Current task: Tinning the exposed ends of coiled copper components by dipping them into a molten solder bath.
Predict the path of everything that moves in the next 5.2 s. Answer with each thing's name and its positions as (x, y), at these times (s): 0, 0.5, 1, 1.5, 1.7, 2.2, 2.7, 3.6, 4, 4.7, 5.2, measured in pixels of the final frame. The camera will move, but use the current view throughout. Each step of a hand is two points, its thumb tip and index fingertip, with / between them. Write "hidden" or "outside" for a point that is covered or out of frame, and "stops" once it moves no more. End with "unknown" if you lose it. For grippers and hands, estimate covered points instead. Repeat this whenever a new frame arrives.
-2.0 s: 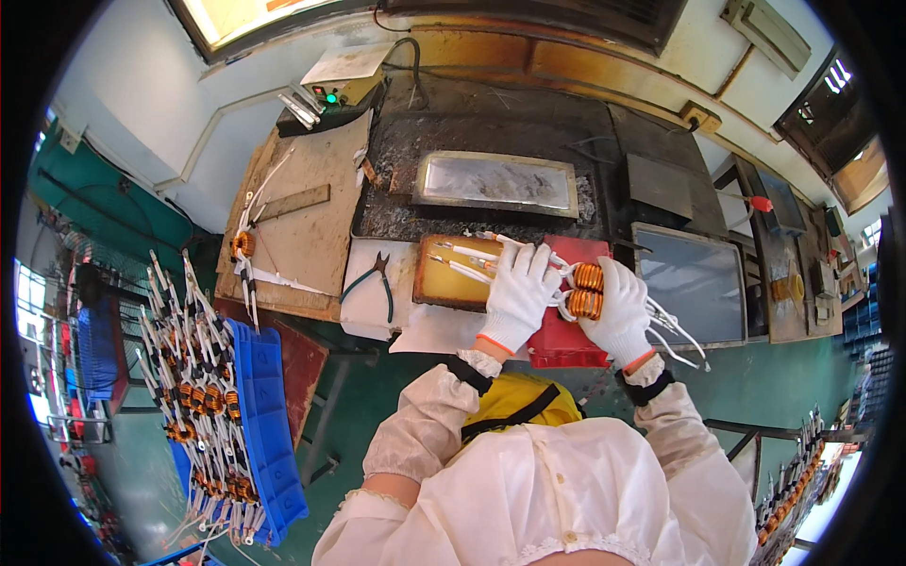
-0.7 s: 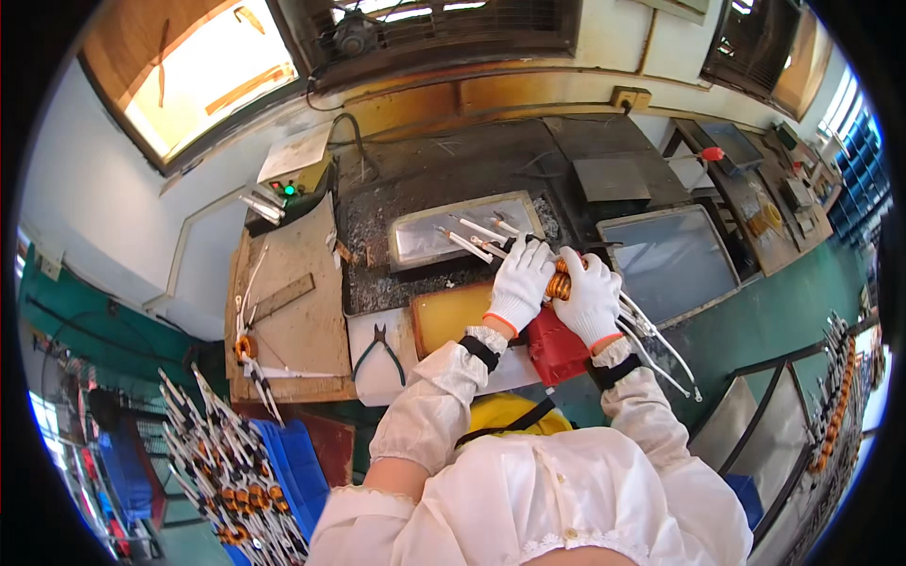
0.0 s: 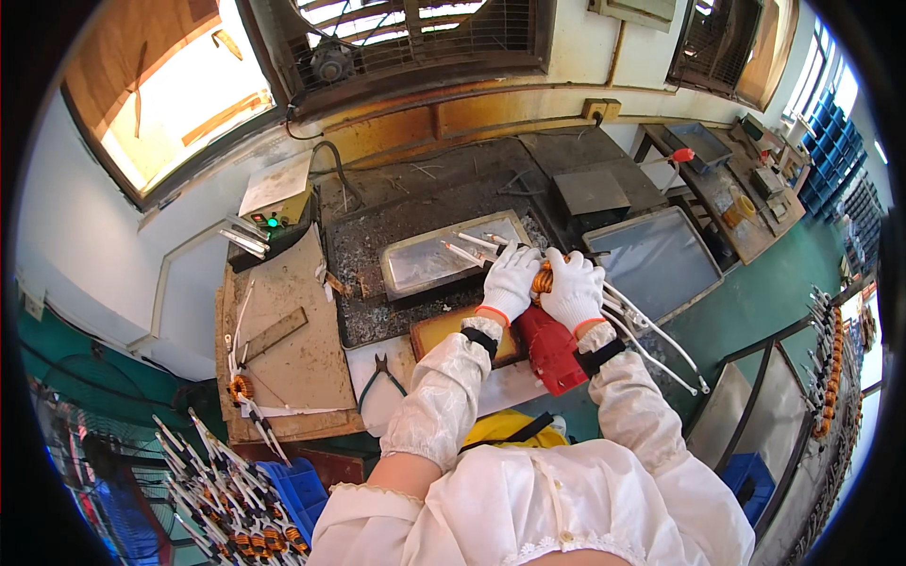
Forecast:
copper coil assembly with white leads: (542, 277) (533, 273) (526, 274) (523, 274) (523, 274) (524, 274) (524, 274) (524, 274) (526, 275) (535, 277) (542, 280)

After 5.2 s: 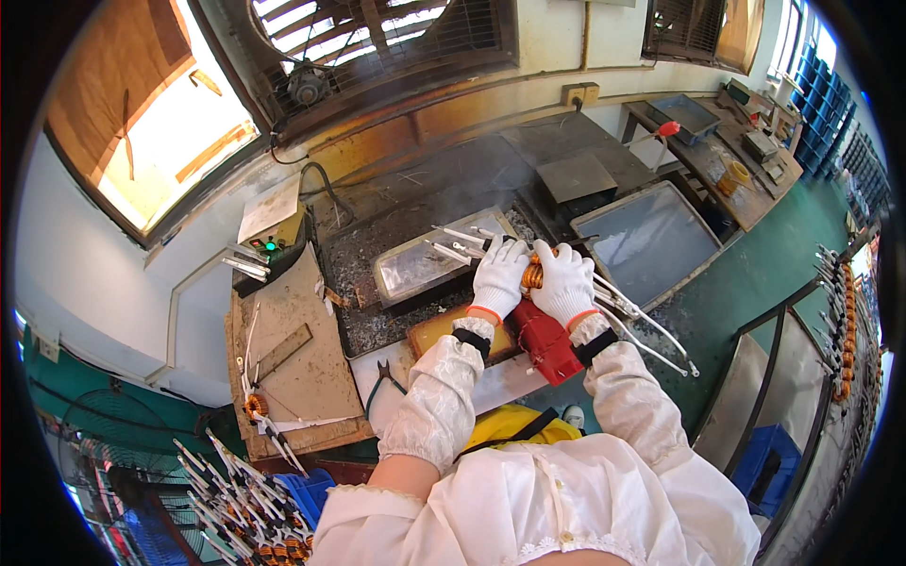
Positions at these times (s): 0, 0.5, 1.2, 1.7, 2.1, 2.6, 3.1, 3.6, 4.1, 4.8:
copper coil assembly with white leads: (532, 273) (533, 273) (590, 321) (587, 318) (589, 314) (589, 305) stops
left hand: (519, 271)/(521, 256) (547, 369)/(550, 335) (551, 368)/(557, 342) (563, 341)/(579, 313) (595, 300)/(602, 266) (588, 338)/(597, 306) unknown
right hand: (534, 286)/(540, 247) (530, 283)/(540, 252) (576, 326)/(614, 299) (569, 320)/(606, 292) (569, 318)/(604, 288) (584, 307)/(597, 287) (594, 309)/(605, 290) stops

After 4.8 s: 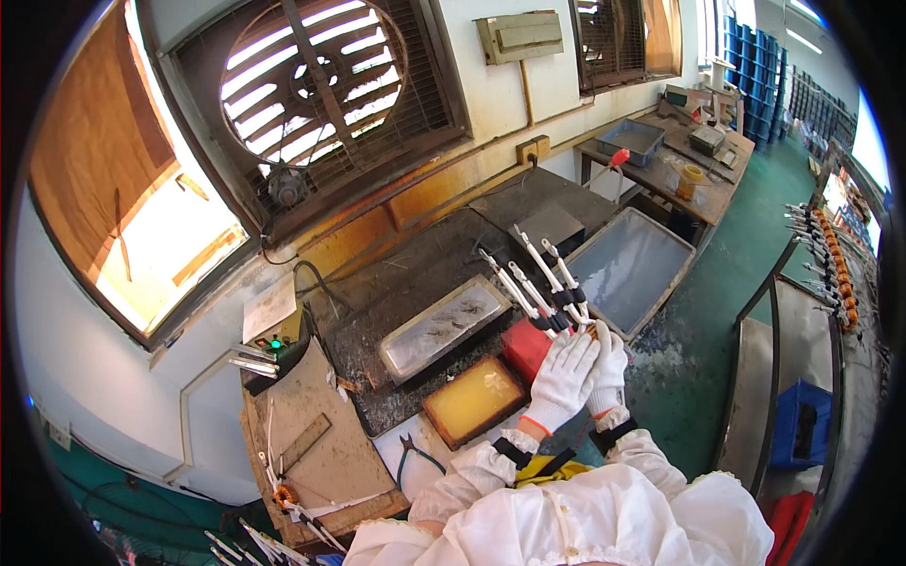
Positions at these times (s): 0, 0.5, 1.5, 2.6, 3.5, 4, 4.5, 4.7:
copper coil assembly with white leads: (589, 340) (588, 336) (590, 338) (641, 342) (656, 324) (746, 333) (843, 357) (852, 361)
left hand: (594, 373)/(595, 342) (593, 372)/(593, 341) (590, 373)/(593, 348) (625, 343)/(636, 339) (659, 326)/(670, 323) (734, 335)/(745, 338) (764, 364)/(767, 377) (736, 359)/(740, 366)
right hand: (592, 342)/(598, 321) (588, 343)/(596, 321) (586, 347)/(602, 321) (637, 353)/(654, 315) (666, 324)/(666, 306) (749, 340)/(755, 313) (837, 374)/(840, 350) (846, 377)/(848, 355)

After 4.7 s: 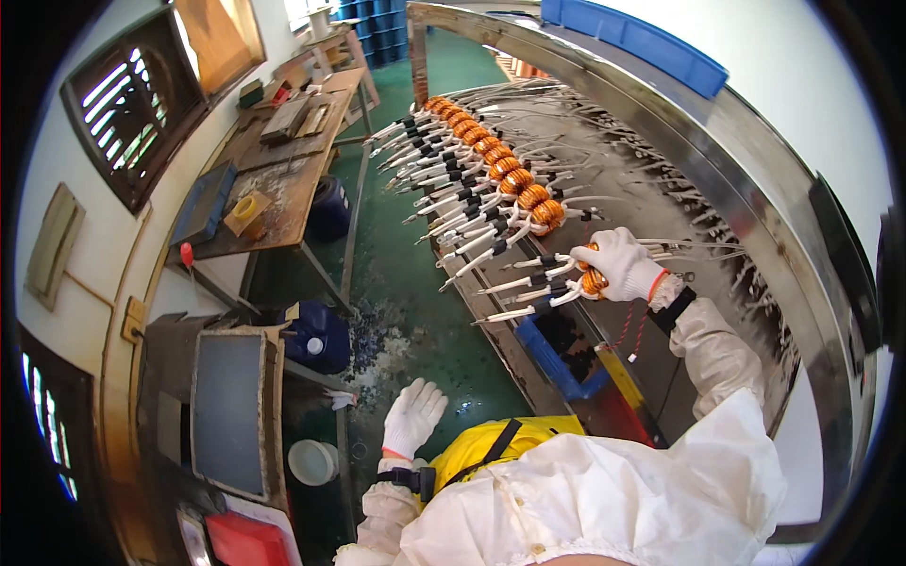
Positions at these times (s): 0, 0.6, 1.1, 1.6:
copper coil assembly with white leads: (593, 269) (570, 238) (574, 228) hidden
left hand: (405, 390)/(424, 380) (389, 447)/(400, 435) (379, 472)/(390, 463) outside
right hand: (598, 287)/(580, 260) (583, 259)/(576, 210) (591, 260)/(600, 217) (391, 479)/(377, 474)

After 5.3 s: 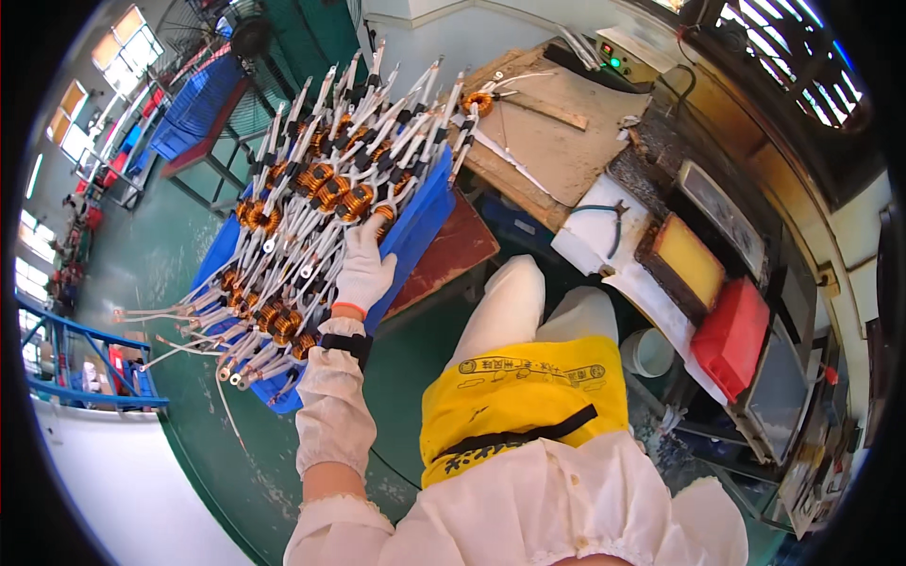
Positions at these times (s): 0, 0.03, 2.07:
left hand: (389, 256)/(369, 220) (388, 252)/(360, 217) (273, 211)/(250, 203)

